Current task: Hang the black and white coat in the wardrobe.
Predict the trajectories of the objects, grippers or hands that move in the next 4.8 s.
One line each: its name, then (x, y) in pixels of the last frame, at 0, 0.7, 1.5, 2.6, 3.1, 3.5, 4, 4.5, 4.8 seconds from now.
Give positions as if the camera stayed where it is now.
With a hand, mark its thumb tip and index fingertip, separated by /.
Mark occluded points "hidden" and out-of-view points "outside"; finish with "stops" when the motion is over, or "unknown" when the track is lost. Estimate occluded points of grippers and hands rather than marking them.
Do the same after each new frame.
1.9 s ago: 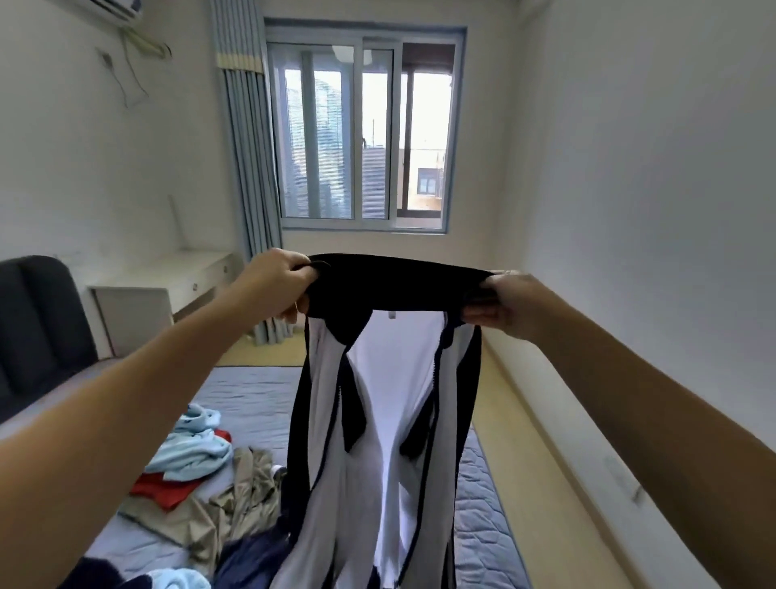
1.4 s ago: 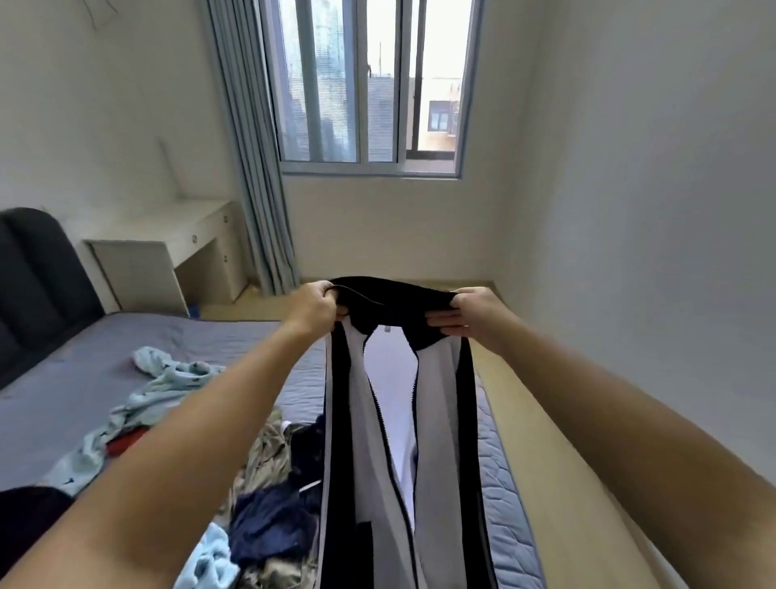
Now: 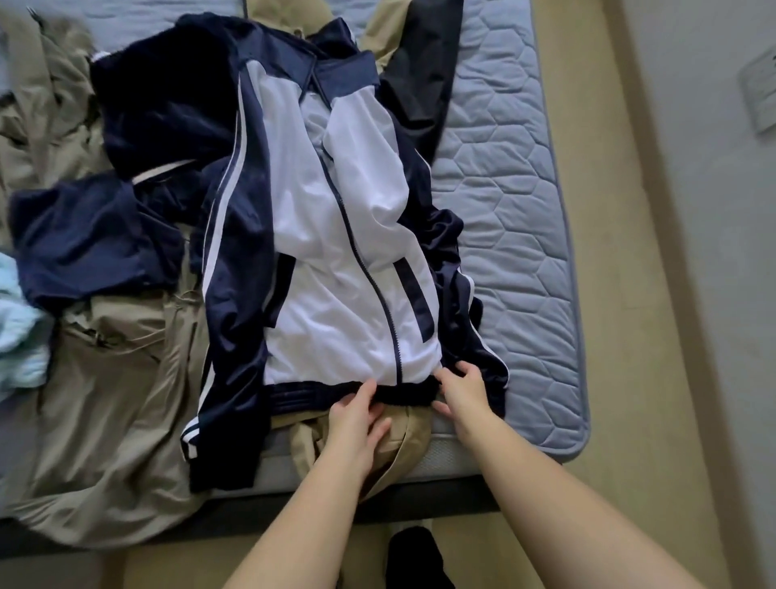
black and white zip jacket: (346, 243) (343, 243) (321, 245) (313, 251) (316, 252) (321, 254) (318, 230) (308, 223) (308, 224)
left hand: (375, 382)/(373, 384) (299, 397)/(307, 381) (223, 376)/(239, 368) (333, 388)/(331, 392) (339, 370)/(328, 377) (351, 375)/(347, 387) (366, 378)/(339, 395) (345, 382)/(307, 403) (338, 382)/(301, 404)
right hand: (431, 369)/(451, 362) (404, 409)/(402, 419) (324, 395)/(342, 397) (353, 406)/(338, 409) (356, 405)/(352, 404) (365, 395)/(367, 393) (383, 387)/(392, 400) (350, 422)/(350, 434) (358, 403)/(355, 411)

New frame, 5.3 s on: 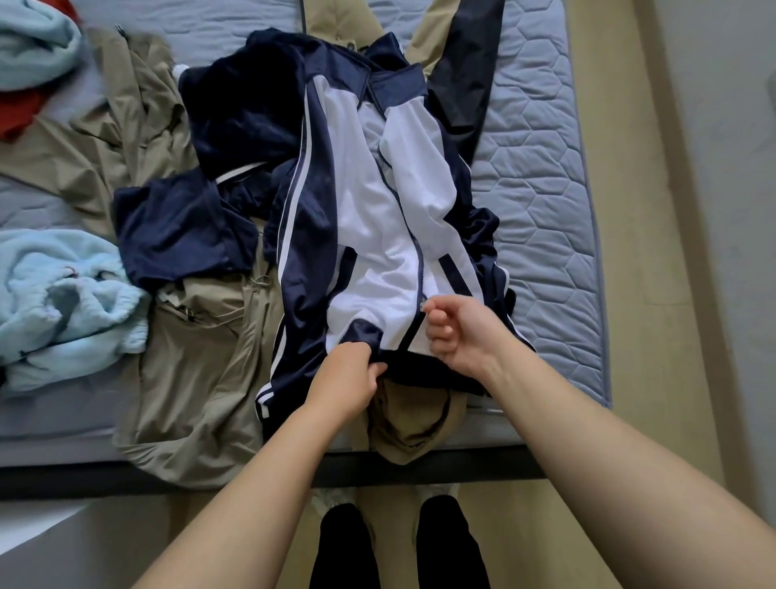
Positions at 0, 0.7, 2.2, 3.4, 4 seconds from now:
black and white zip jacket: (388, 219) (387, 229) (393, 259) (403, 263) (395, 281)
left hand: (381, 357)/(362, 371) (412, 302)/(398, 291) (382, 265)/(365, 270) (377, 240)/(384, 229) (382, 246)/(362, 226)
right hand: (425, 309)/(428, 308) (423, 274)/(422, 282) (400, 206)/(394, 214) (404, 291)/(404, 301) (412, 238)/(414, 236)

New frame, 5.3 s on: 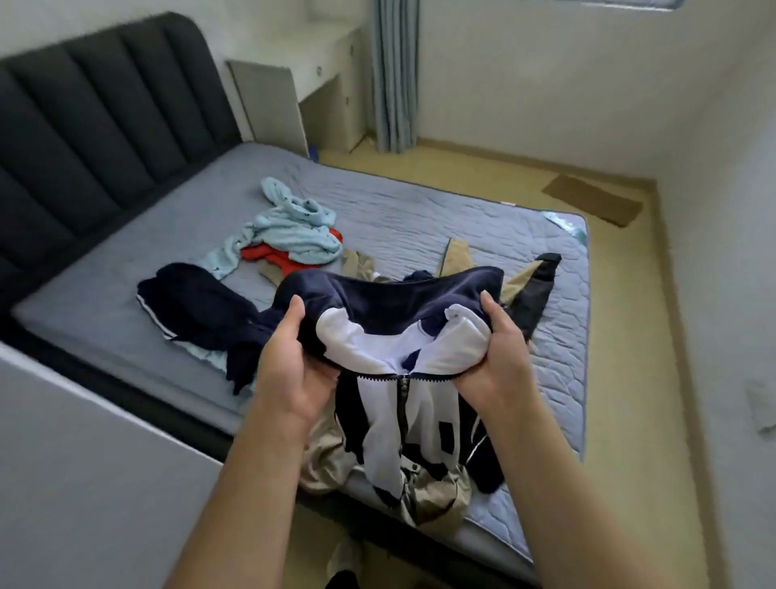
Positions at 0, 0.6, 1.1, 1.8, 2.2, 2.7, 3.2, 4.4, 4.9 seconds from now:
black and white zip jacket: (398, 383) outside hidden hidden hidden hidden hidden hidden hidden

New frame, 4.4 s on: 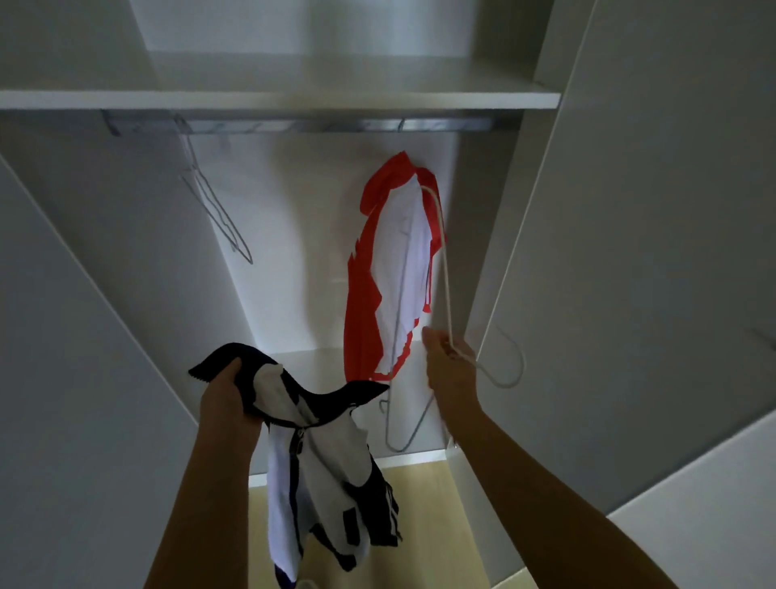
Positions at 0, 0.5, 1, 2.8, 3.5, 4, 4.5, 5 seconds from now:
black and white zip jacket: (318, 461) (329, 458) (343, 454) (347, 316) (367, 243) (371, 247) (358, 242) (351, 247)
white wire hanger: (443, 340) (457, 278) (346, 362) (357, 252) (359, 158) (358, 172) stops
right hand: (426, 332)/(424, 350) (492, 284)/(479, 314) (396, 388)/(402, 422) (400, 235)/(395, 233) (376, 170)/(379, 185) (377, 182)/(381, 193) (393, 209)/(388, 191) (329, 255)/(341, 255)

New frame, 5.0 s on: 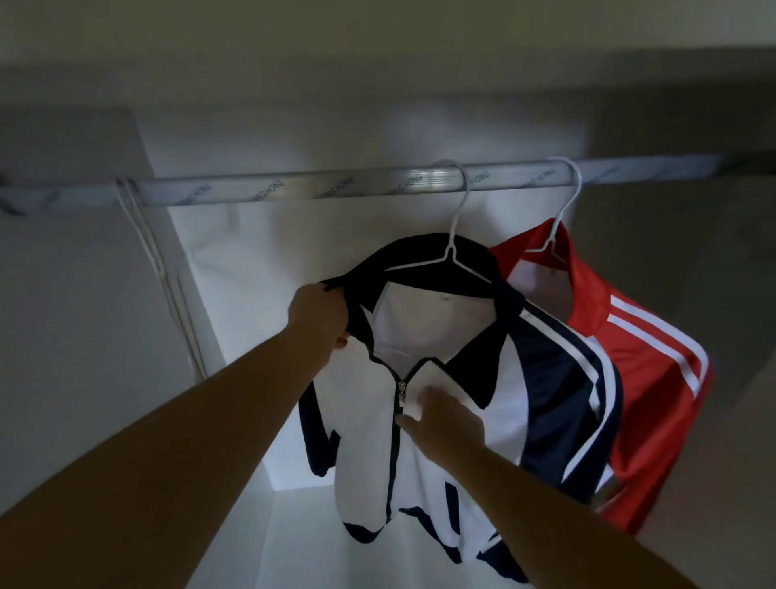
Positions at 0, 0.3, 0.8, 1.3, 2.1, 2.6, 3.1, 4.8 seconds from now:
black and white zip jacket: (449, 407) (453, 413) (470, 427) (469, 419) (474, 401) (493, 406) (460, 416) (474, 409)
white wire hanger: (450, 261) (450, 261) (450, 261) (450, 261) (446, 257) (461, 253) (451, 256) (469, 257)
left hand: (337, 297)/(351, 304) (334, 299)/(351, 299) (426, 431)/(406, 416) (406, 437)/(388, 446) (495, 276)/(480, 290) (496, 285)/(485, 302) (467, 323)/(463, 333) (344, 315)/(343, 328)
right hand: (398, 409)/(416, 403) (400, 389)/(393, 406) (421, 398)/(415, 411) (452, 319)/(444, 335) (573, 387)/(583, 403) (572, 353)/(579, 354) (570, 417)/(563, 401) (570, 318)/(547, 299)

